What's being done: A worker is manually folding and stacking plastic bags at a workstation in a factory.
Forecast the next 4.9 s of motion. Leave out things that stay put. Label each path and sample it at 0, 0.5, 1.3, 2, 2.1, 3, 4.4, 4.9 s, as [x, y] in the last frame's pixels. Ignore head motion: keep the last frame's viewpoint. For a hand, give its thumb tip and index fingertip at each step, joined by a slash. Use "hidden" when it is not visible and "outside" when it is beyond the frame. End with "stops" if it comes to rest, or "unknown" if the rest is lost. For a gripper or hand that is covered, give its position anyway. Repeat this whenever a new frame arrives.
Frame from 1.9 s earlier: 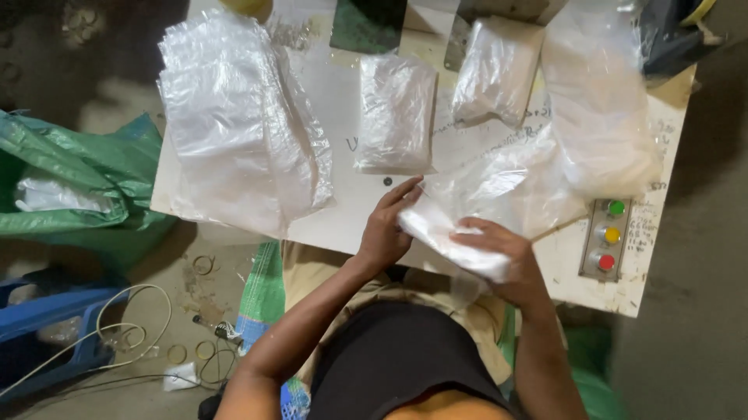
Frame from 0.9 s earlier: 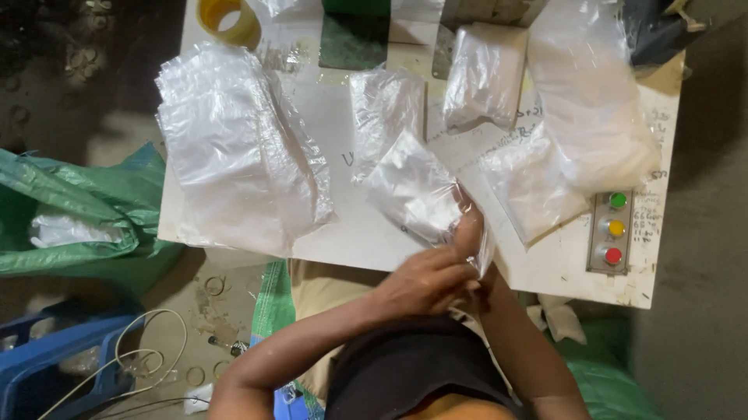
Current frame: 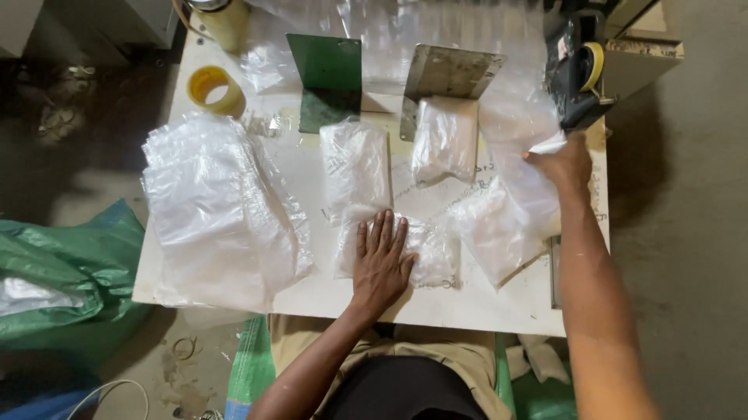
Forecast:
stack of clear plastic bags: [526, 146] [535, 169] [430, 387] [402, 281] [392, 267] [396, 259] [562, 283] [460, 291]
single clear plastic bag: hidden hidden hidden hidden hidden hidden [419, 258] [396, 267]
left hand: [418, 255]/[404, 219] [474, 264]/[444, 191] [391, 360]/[377, 380] [374, 284]/[383, 268] [357, 267]/[374, 246] [381, 248]/[360, 212] [390, 240]/[420, 251] [373, 256]/[374, 268]
right hand: [526, 156]/[566, 138] [531, 228]/[536, 218] [436, 372]/[396, 366] [415, 296]/[417, 277] [406, 285]/[404, 267] [425, 260]/[422, 245] [565, 295]/[578, 303] [472, 328]/[481, 268]

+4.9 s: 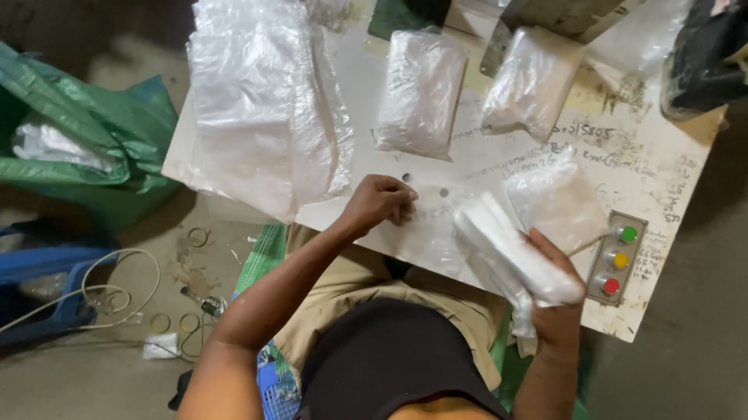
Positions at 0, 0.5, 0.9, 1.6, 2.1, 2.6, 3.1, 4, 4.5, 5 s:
stack of clear plastic bags: [514, 251] [492, 225] [484, 219] [468, 220] [428, 214] [468, 203] [446, 214] [436, 266] [432, 258] [417, 203]
single clear plastic bag: [438, 210] [449, 223] [427, 176] [468, 220] [444, 225] [483, 206] [450, 211] [436, 266] [433, 258] [418, 203]
left hand: [417, 192]/[415, 205] [423, 210]/[418, 213] [454, 216]/[458, 214] [477, 255]/[475, 253] [503, 303]/[502, 285] [395, 196]/[394, 159] [434, 232]/[437, 200] [439, 241]/[447, 229] [439, 241]/[431, 235] [430, 223]/[431, 211]
right hand: [509, 292]/[535, 235] [475, 265]/[486, 230] [490, 226]/[495, 223] [482, 254]/[477, 237] [526, 215]/[517, 205] [392, 208]/[416, 151] [456, 203]/[473, 176] [450, 248]/[457, 222] [507, 237]/[493, 229] outside/[746, 63]

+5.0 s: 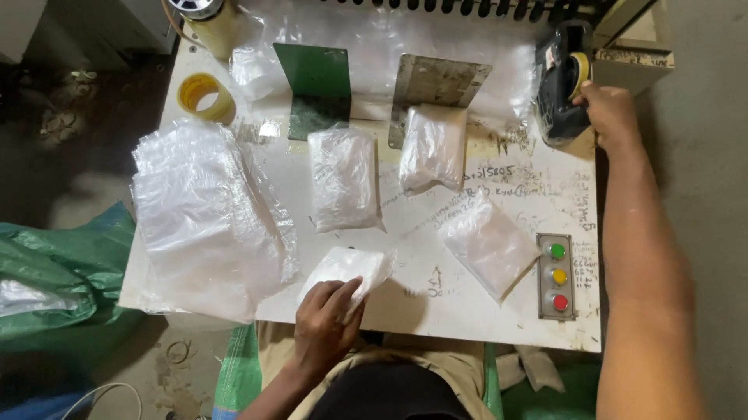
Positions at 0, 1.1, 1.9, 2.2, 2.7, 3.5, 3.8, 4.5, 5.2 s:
stack of clear plastic bags: [345, 280] [433, 287] [444, 129] [440, 138] stops
wrapped packet of folded bags: [489, 245] [489, 245] [436, 151] hidden hidden hidden hidden hidden hidden
stack of clear plastic bags: hidden hidden [278, 53] [278, 53] [278, 53] [278, 53] [278, 53] [271, 50] [256, 29]
stack of clear plastic bags: hidden hidden [486, 66] [486, 66] [486, 66] [486, 66] [486, 66] [477, 64] [511, 74]
single clear plastic bag: [345, 280] [432, 287] hidden hidden hidden hidden hidden hidden hidden
left hand: [360, 295]/[358, 284] [389, 272]/[397, 262] [388, 300]/[392, 286] [391, 299]/[388, 285] [276, 200]/[304, 178] [244, 36]/[288, 62] [212, 52]/[201, 73] [208, 27]/[234, 53] [258, 66]/[238, 75]
right hand: [592, 81]/[580, 101] [447, 292]/[456, 274] [432, 153]/[461, 139] [485, 174]/[490, 167] [484, 200]/[484, 194] [497, 202]/[485, 194] [516, 170]/[519, 159] [526, 96]/[525, 112] [522, 107]/[543, 90]

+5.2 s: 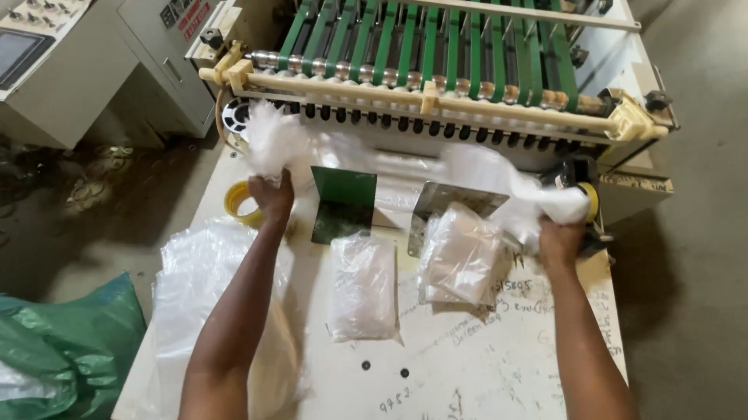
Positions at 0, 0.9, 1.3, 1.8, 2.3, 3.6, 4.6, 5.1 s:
stack of clear plastic bags: [292, 142] [394, 366] [389, 398] [442, 399] [414, 389] [441, 409] outside [474, 330]
stack of clear plastic bags: [520, 187] [527, 310] stops
single clear plastic bag: hidden hidden hidden hidden hidden [211, 381] [384, 394] [403, 408]
left hand: [290, 174]/[271, 180] outside/[331, 376] [378, 381]/[367, 374] [414, 406]/[414, 394] [385, 395]/[377, 365] [214, 391]/[212, 398] [360, 387]/[362, 389] [383, 409]/[371, 403]
right hand: [534, 221]/[552, 206] [487, 358]/[436, 359] [433, 350]/[412, 367] outside/[445, 404] outside/[428, 404] outside/[452, 398] outside/[493, 411] [483, 380]/[473, 375]

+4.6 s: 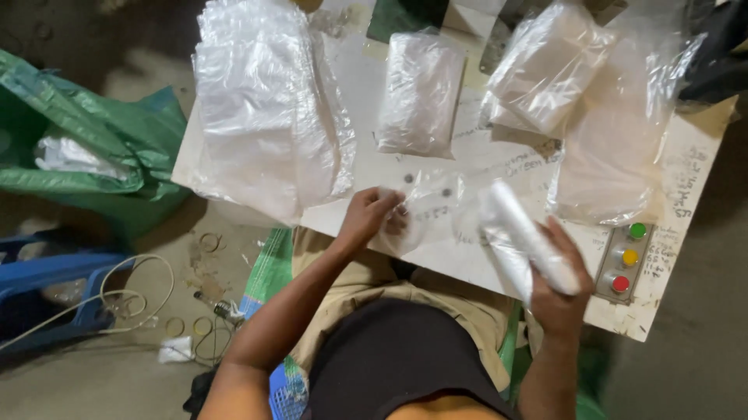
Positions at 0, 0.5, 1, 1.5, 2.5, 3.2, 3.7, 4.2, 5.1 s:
stack of clear plastic bags: [524, 243] [549, 145] [511, 239] [492, 215] [409, 211] [393, 184] stops
stack of clear plastic bags: [617, 134] [617, 134] [617, 134] [617, 134] [617, 134] [583, 154] [523, 267] [529, 266] [477, 260]
single clear plastic bag: [423, 208] [439, 223] [451, 232] [467, 170] [420, 214] [413, 183] [406, 187] stops
left hand: [402, 194]/[402, 199] [422, 217]/[409, 212] [442, 229]/[421, 236] [447, 224]/[459, 215] [436, 216]/[443, 179] [413, 189]/[392, 155] [532, 233]/[509, 224] [509, 247]/[506, 248] [460, 262]/[461, 238]
right hand: [529, 255]/[543, 227] [547, 191]/[538, 184] [482, 267]/[481, 257] [483, 229]/[502, 212] [447, 194]/[431, 192] [588, 142]/[622, 128] [552, 244]/[540, 238] [537, 286]/[524, 279] [485, 263]/[488, 242]

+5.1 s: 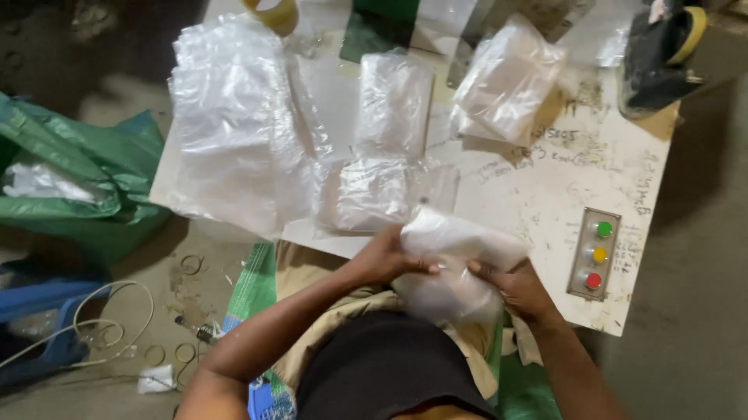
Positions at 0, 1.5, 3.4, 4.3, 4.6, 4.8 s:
stack of clear plastic bags: [458, 262] [367, 206] [492, 229] [456, 230] [433, 213] [434, 224]
single clear plastic bag: hidden hidden [430, 211] [428, 175] [430, 197] [430, 213]
left hand: [442, 266]/[442, 243] [349, 198]/[322, 159] [402, 217]/[395, 215] [410, 231]/[415, 218] [446, 234]/[444, 233] [455, 257]/[455, 256]
right hand: [467, 266]/[469, 246] [385, 209]/[395, 173] [511, 293]/[535, 291] [454, 241]/[466, 211] [446, 259]/[448, 235] [469, 249]/[460, 235]

